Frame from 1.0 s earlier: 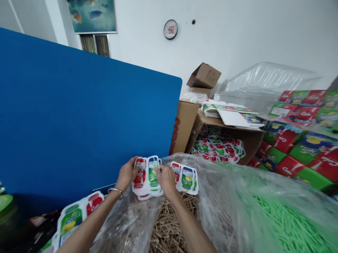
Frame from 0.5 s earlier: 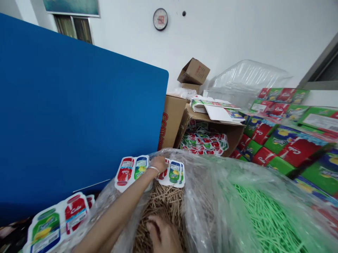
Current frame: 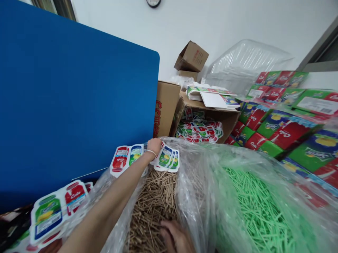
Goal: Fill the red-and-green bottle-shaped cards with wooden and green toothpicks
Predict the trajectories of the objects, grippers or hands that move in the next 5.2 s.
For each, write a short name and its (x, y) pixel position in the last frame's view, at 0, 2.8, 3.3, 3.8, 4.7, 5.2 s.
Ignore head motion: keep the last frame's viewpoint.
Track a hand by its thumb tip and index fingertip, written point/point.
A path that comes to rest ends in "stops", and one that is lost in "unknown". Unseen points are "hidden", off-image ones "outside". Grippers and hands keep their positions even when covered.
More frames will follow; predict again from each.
red-and-green bottle-shaped card: (162, 155) hidden hidden hidden outside (151, 252)
bunch of wooden toothpicks: hidden hidden (157, 217) (160, 221) (162, 226) (172, 225)
right hand: (164, 228)/(159, 225) (166, 180)/(163, 185) (155, 208)/(153, 210) (157, 218)/(154, 215) (157, 230)/(150, 235) (172, 227)/(162, 226)

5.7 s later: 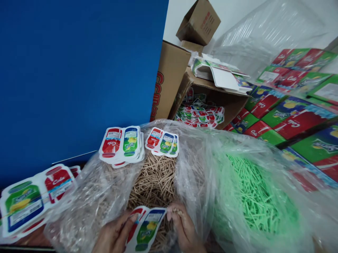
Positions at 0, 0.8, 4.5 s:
red-and-green bottle-shaped card: (143, 228) (154, 235) hidden
bunch of wooden toothpicks: (177, 212) (173, 204) hidden
right hand: (175, 212)/(166, 213) (173, 199)/(165, 200) (270, 180)/(264, 178)

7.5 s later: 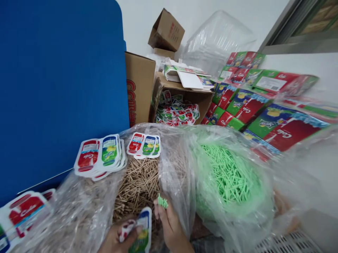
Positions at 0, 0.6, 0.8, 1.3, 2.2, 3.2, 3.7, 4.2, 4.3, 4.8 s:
red-and-green bottle-shaped card: hidden (133, 221) (135, 222) (150, 217) (143, 217) (84, 165) (91, 159) (93, 154) stops
red-and-green bottle-shaped card: (142, 145) (142, 145) (142, 145) (142, 145) (142, 145) (142, 145) (142, 145) (142, 145) (140, 145) (141, 166)
bunch of green toothpicks: (163, 203) (166, 215) (170, 211) (174, 200) hidden hidden hidden hidden hidden hidden
right hand: (160, 207)/(153, 201) (165, 217)/(157, 214) (167, 213)/(159, 212) (173, 199)/(166, 200) (160, 219)/(152, 201) (108, 162)/(110, 156) (111, 160)/(112, 150) (138, 205)/(132, 202) (143, 205)/(137, 203) (173, 187)/(176, 171)

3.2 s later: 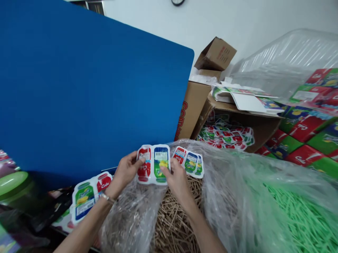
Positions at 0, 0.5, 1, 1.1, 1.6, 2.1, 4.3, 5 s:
red-and-green bottle-shaped card: (153, 164) (154, 161) (157, 158) stops
red-and-green bottle-shaped card: (185, 160) (185, 160) (185, 160) (184, 159) (194, 181) outside outside outside
bunch of wooden toothpicks: hidden hidden hidden hidden hidden hidden (185, 225) (185, 234)
left hand: (149, 157)/(147, 157) (156, 150)/(157, 142) unknown
right hand: (164, 167)/(164, 162) (165, 166)/(166, 157) (185, 221)/(178, 215) (189, 224)/(183, 217) (227, 219)/(230, 202) (200, 225)/(190, 218) (184, 220)/(179, 219) (183, 239)/(174, 242)

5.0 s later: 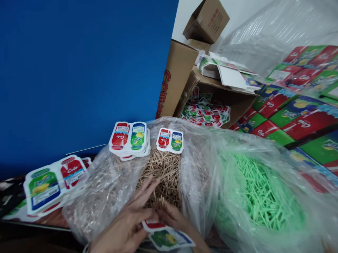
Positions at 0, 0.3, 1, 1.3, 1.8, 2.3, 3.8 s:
red-and-green bottle-shaped card: (165, 235) (169, 241) (148, 237) (162, 239) hidden hidden (161, 229)
bunch of wooden toothpicks: (160, 204) (165, 205) (171, 203) (168, 196) (172, 194) (175, 197) (175, 194)
left hand: (150, 225)/(157, 229) (151, 228)/(161, 232) (143, 229)/(142, 245) (154, 231)/(149, 247) unknown
right hand: (157, 209)/(149, 212) (155, 210)/(145, 205) (166, 204)/(159, 209) (167, 198)/(160, 197) (169, 197)/(163, 192) (173, 199)/(165, 195) (175, 188)/(165, 191)

